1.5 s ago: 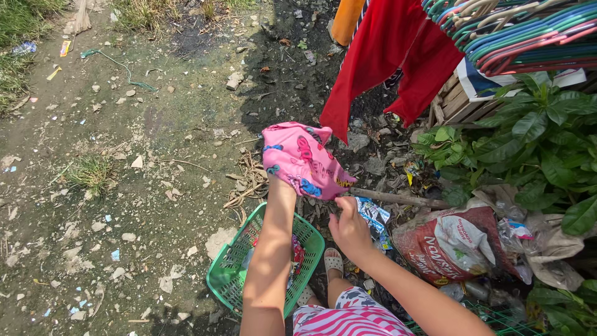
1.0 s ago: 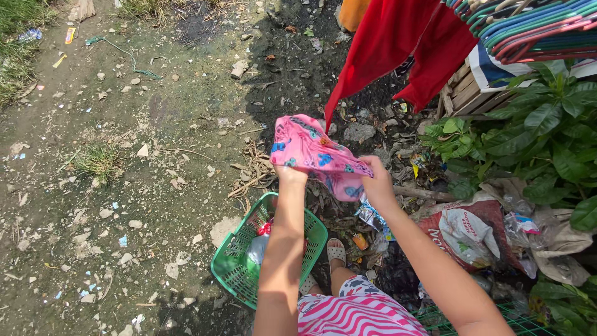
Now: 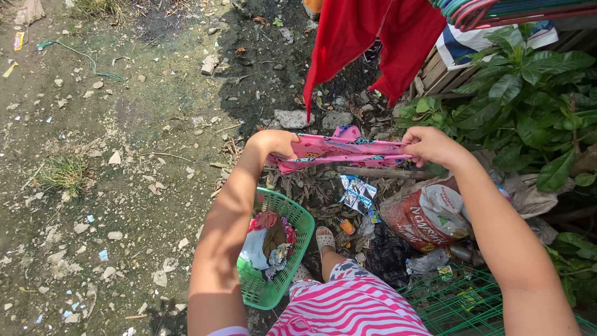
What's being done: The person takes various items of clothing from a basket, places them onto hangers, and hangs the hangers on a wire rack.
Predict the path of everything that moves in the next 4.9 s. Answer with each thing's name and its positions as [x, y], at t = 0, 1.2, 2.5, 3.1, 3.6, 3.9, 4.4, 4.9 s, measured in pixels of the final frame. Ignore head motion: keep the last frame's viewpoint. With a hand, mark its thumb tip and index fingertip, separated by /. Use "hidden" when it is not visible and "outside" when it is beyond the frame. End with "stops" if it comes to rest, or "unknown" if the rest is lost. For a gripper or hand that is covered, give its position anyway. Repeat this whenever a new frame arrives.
pink cartoon-print garment: [340, 149] [411, 162] [364, 172] [331, 170] [353, 167] [352, 158] [339, 151] [300, 154]
pink plastic hanger: hidden outside [375, 159] [326, 140] [355, 134] [361, 122] [341, 122] [302, 123]
left hand: [292, 162]/[300, 145] [519, 41]/[520, 29] [310, 161]/[307, 158] [305, 155]/[305, 148] [304, 169]/[306, 157] [301, 148]/[303, 138] [294, 154]/[294, 137] [236, 145]/[240, 140]
right hand: [402, 151]/[404, 150] [420, 138]/[415, 131] [447, 124]/[449, 120] [359, 171]/[362, 151] [392, 142]/[387, 128] [394, 132]/[394, 120] [373, 125]/[368, 117] [354, 120]/[353, 114]

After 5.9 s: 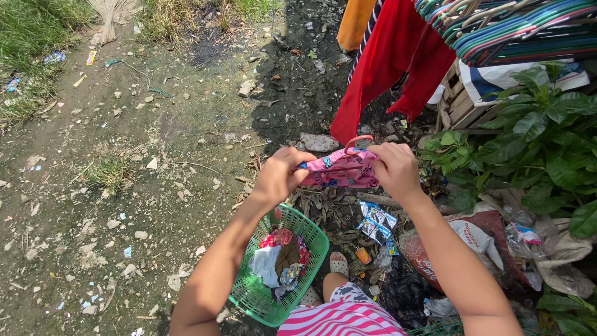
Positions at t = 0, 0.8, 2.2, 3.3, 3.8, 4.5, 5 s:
pink cartoon-print garment: [340, 169] outside outside hidden hidden hidden hidden
pink plastic hanger: [346, 152] outside hidden hidden hidden hidden hidden
brown shorts: [288, 255] [288, 255] [288, 255] [288, 255] [288, 255] [288, 255] [244, 254]
dark grey hanger: hidden hidden [559, 16] [270, 219] [262, 263] [265, 279] [239, 249]
left hand: [309, 170]/[312, 155] outside [514, 29]/[504, 22] [270, 232]/[271, 228] [258, 277]/[258, 273] [256, 294]/[263, 291] [227, 267]/[233, 266]
right hand: [366, 161]/[369, 149] [344, 64]/[351, 33] [387, 164]/[389, 151] [294, 209]/[294, 210] [300, 267]/[299, 268] [285, 276]/[290, 273] [254, 260]/[239, 260]

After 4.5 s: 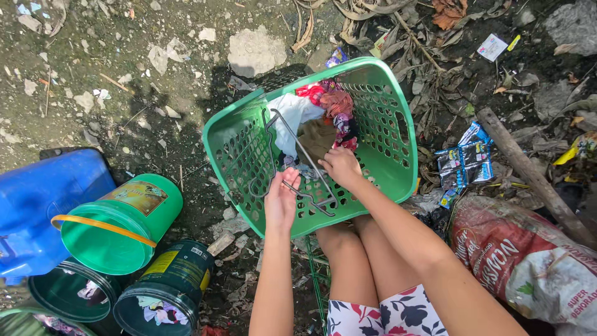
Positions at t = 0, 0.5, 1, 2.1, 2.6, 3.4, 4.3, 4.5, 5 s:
brown shorts: [317, 140] [284, 156] [145, 332] hidden hidden hidden hidden hidden hidden
dark grey hanger: [297, 163] [293, 181] hidden hidden hidden hidden hidden hidden hidden
left hand: [275, 176]/[285, 177] [250, 204]/[264, 203] unknown
right hand: [320, 163]/[328, 164] [305, 190]/[279, 180] [285, 278]/[268, 175] unknown

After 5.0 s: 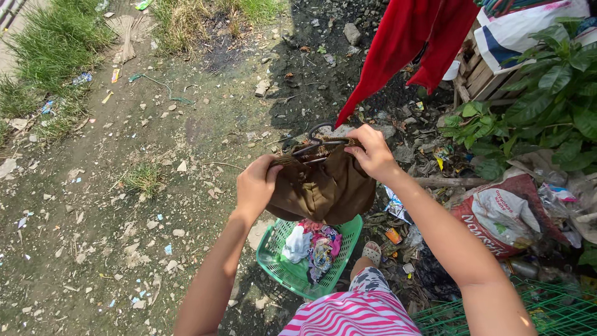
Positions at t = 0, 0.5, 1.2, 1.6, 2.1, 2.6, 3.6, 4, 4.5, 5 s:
brown shorts: [319, 185] [317, 91] outside outside outside stops
dark grey hanger: [315, 149] [311, 65] outside outside hidden hidden hidden hidden hidden hidden
reddish pink plastic hanger: hidden [525, 34] [525, 34] [525, 34] [525, 34] outside [303, 213] [279, 261] [288, 276] [297, 273]
left hand: [281, 165]/[276, 158] [274, 79]/[271, 72] outside outside outside outside [279, 210]/[287, 212] [276, 265]/[275, 262] [281, 277]/[282, 276] [288, 273]/[287, 270]
right hand: [351, 149]/[349, 136] [350, 66]/[347, 46] [360, 68]/[357, 52] [361, 68]/[358, 54] [365, 86]/[368, 73] [390, 136]/[396, 123] [313, 208]/[308, 207] [327, 250]/[328, 247] [329, 269]/[324, 267] [328, 269]/[329, 267]

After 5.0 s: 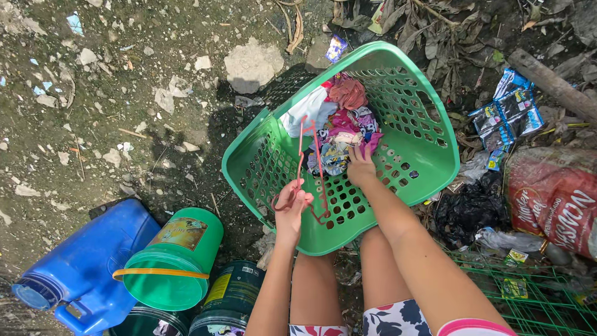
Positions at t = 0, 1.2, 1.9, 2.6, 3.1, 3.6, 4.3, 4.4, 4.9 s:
reddish pink plastic hanger: [311, 173] [408, 197] hidden outside outside outside hidden hidden hidden
blue and yellow comic-print shorts: [331, 156] [428, 283] outside outside outside outside hidden hidden hidden
left hand: [301, 194]/[301, 184] [398, 260]/[418, 238] outside outside outside outside unknown
right hand: [351, 170]/[354, 165] [458, 266]/[417, 249] unknown

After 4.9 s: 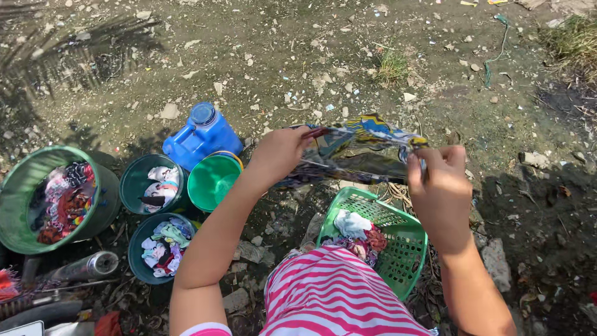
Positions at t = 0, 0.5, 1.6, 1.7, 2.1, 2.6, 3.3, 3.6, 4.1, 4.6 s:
reddish pink plastic hanger: [319, 133] [350, 153] [475, 241] [492, 246] [515, 235] outside hidden hidden hidden hidden
blue and yellow comic-print shorts: [353, 152] [356, 190] [448, 273] [453, 271] [459, 246] [510, 275] outside outside stops
left hand: [312, 142]/[310, 139] [322, 150]/[322, 139] [430, 204]/[446, 201] [433, 205]/[450, 205] [452, 191]/[469, 193] [525, 204]/[528, 202] outside outside outside [480, 304]/[493, 304]
right hand: [418, 154]/[432, 144] [391, 174]/[383, 158] [504, 278]/[521, 265] [530, 295]/[550, 289] [527, 302]/[568, 299] outside outside outside outside outside

